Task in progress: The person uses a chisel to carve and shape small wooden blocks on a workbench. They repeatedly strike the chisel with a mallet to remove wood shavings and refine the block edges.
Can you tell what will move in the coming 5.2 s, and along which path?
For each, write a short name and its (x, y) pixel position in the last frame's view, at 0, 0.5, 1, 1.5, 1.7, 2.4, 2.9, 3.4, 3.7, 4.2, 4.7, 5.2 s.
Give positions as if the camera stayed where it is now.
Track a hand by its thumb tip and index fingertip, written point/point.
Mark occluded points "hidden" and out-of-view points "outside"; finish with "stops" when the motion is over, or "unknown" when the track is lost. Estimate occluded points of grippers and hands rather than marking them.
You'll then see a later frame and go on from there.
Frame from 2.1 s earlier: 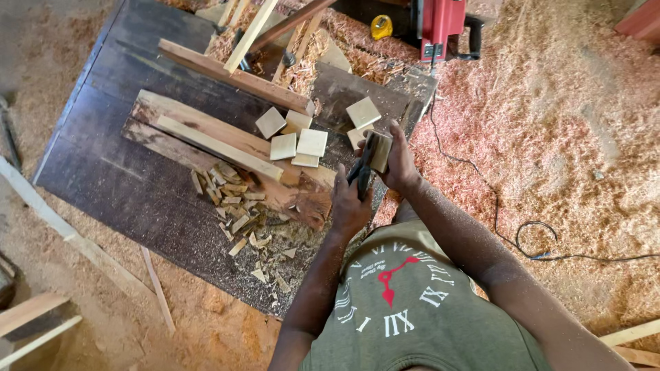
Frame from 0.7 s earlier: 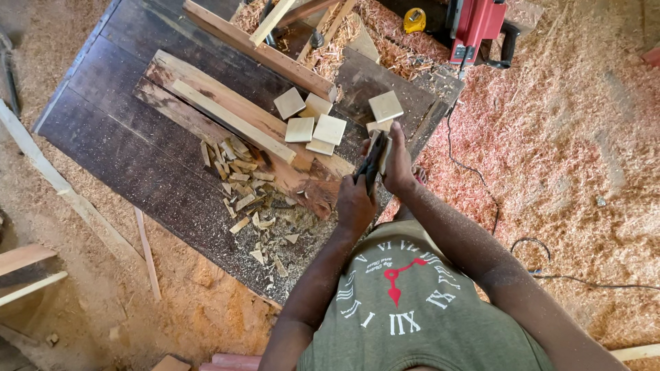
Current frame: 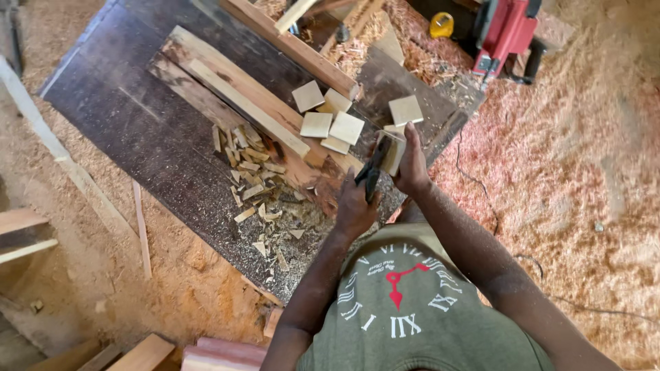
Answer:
black-handled pliers: (373, 167) (379, 168) (358, 179) (314, 211) (323, 210) (367, 154) (379, 167) (384, 171) (379, 168) (377, 160) (384, 160) (366, 169)
small square wooden block: (391, 153) (380, 155) (394, 147) (325, 98) stops
small square wooden block: (405, 110) (405, 110) (405, 110) (405, 110) (406, 109) (400, 102) (410, 129) (406, 133) (401, 128) (413, 132) (403, 140) (417, 146)
left hand: (380, 191)/(372, 172) (386, 192)/(379, 187) (358, 203)/(355, 188) (320, 246)/(306, 225) (328, 237)/(321, 228) (369, 180)/(360, 164) (385, 198)/(382, 185) (392, 197)/(383, 202) (386, 199)/(367, 194) (378, 182)/(372, 161) (377, 188)/(371, 176) (378, 203)/(386, 192)
right hand: (414, 124)/(380, 136) (400, 130)/(378, 143) (397, 129)/(389, 137) (354, 112)/(362, 98) (415, 112)/(432, 100) (423, 106)/(401, 85) (423, 123)/(399, 95) (408, 120)/(391, 114) (409, 110)/(395, 109) (436, 100)/(400, 109) (416, 113)/(393, 118) (438, 114)/(404, 121)

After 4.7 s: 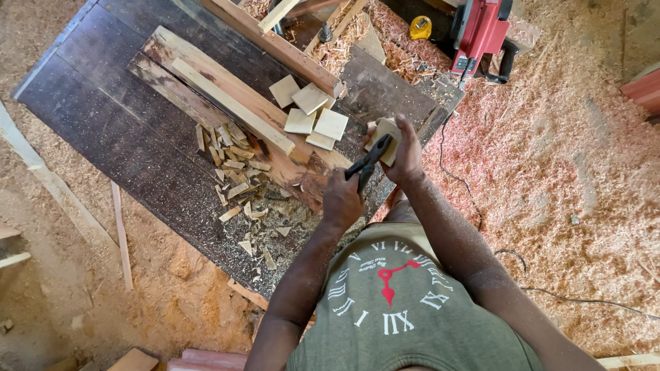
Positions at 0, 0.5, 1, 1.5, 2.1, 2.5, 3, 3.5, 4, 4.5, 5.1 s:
black-handled pliers: (368, 162) (351, 170) (350, 175) (369, 154) (355, 167) (360, 184) (340, 206) (355, 193) (366, 171) stops
small square wooden block: (387, 140) (400, 146) (407, 130) (385, 147) (387, 155) (386, 140) (322, 97) stops
small square wooden block: (387, 133) (387, 133) (387, 133) (387, 133) (387, 133) (387, 133) (387, 133) (382, 135) (400, 155) (414, 165) (423, 145)
left hand: (361, 189)/(356, 178) (363, 202)/(371, 192) (350, 199)/(347, 181) (363, 185)/(359, 162) (363, 202)/(369, 197) (350, 207)/(353, 191) (335, 229)/(335, 214) (350, 215)/(351, 206) (360, 197)/(356, 180) (364, 201)/(362, 187) (356, 196)/(358, 178)
right hand: (399, 116)/(377, 120) (420, 117)/(388, 123) (433, 104)/(400, 111) (406, 122)/(372, 125) (404, 126)/(373, 136) (389, 114)/(380, 115) (375, 114)/(387, 99) (387, 147)/(390, 135) (411, 127)/(395, 122) (402, 122)/(381, 126) (420, 119)/(392, 121)

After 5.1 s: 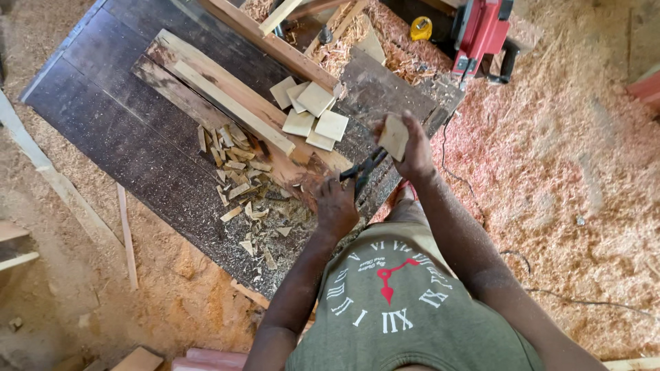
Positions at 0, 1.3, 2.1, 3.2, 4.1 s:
black-handled pliers: (364, 169) (353, 173) (337, 158) (357, 117) (357, 117)
small square wooden block: (394, 137) (387, 145) (418, 150) (317, 174) (292, 199)
left hand: (351, 193)/(353, 175) (363, 200)/(367, 188) (351, 174)/(346, 179) (336, 147)/(327, 140) (404, 88)/(397, 86)
right hand: (409, 113)/(384, 117) (405, 120)/(375, 126) (413, 149)/(413, 146) (439, 135)/(434, 148) (439, 108)/(429, 126)

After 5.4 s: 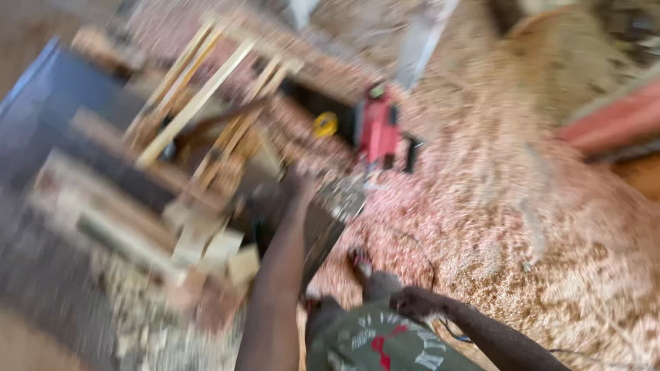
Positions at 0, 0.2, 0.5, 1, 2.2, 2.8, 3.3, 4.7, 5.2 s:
small square wooden block: (243, 264) (243, 264) (298, 220) (322, 225) (284, 184) (282, 182) (281, 180) (259, 166) (247, 161)
left hand: (316, 160)/(308, 154) (334, 174)/(327, 163) (291, 255)/(255, 255) (282, 296)/(275, 299) (241, 311)/(235, 307) (242, 305)/(235, 301) (234, 322)/(231, 318) (214, 369)/(216, 365) (215, 369)/(218, 365)
right hand: (396, 313)/(391, 311) (429, 228)/(428, 228) (392, 237)/(396, 234) (295, 267)/(297, 267) (242, 240)/(247, 232) (238, 242)/(244, 233) (236, 239)/(242, 234) (215, 225)/(219, 222) (199, 225)/(205, 221)

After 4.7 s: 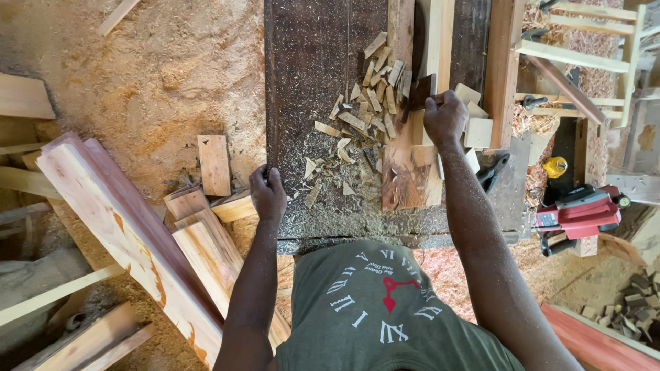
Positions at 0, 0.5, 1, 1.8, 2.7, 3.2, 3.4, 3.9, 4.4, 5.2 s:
small square wooden block: (424, 91) (426, 79) (419, 123) (409, 104) (382, 167) (408, 148) (430, 124) (425, 110) (428, 99) (430, 76)
left hand: (273, 170)/(264, 167) (273, 170)/(264, 168) (273, 167)/(263, 163) (294, 171)/(271, 159) (366, 164)/(370, 166) (387, 160)/(388, 153) (377, 165)/(377, 164) (336, 169)/(335, 168) (330, 170)/(331, 169) (322, 176)/(322, 176)
right hand: (429, 100)/(436, 103) (430, 86)/(437, 91) (425, 132)/(426, 133) (412, 115)/(419, 118) (394, 180)/(390, 177) (422, 159)/(421, 161) (436, 132)/(438, 133) (437, 117)/(439, 121) (436, 106)/(440, 109) (439, 84)/(441, 86)

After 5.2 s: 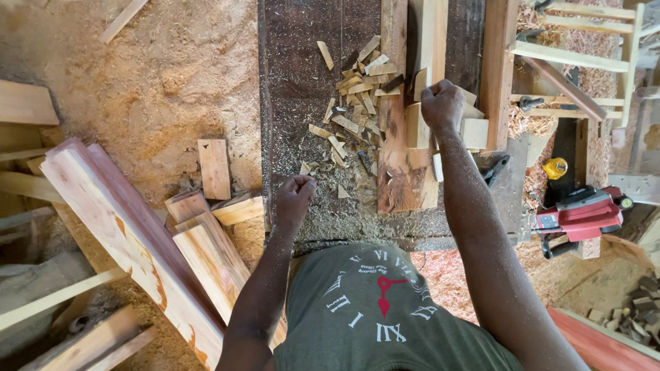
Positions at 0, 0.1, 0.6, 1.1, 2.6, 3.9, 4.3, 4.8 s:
small square wooden block: (420, 85) (422, 81) (414, 111) (364, 171) (416, 115) (412, 112) (383, 194) (378, 169)
left hand: (313, 184)/(313, 185) (313, 184)/(312, 184) (313, 186)/(310, 185) (359, 181)/(362, 179) (324, 173)/(324, 170) (308, 181)/(308, 179) (375, 199)/(381, 178) (368, 169)/(375, 172)
right hand: (429, 92)/(431, 95) (429, 89)/(431, 93) (424, 117)/(422, 126) (388, 177)/(387, 173) (426, 129)/(429, 133) (422, 123)/(424, 136) (399, 187)/(398, 188) (393, 182)/(391, 180)

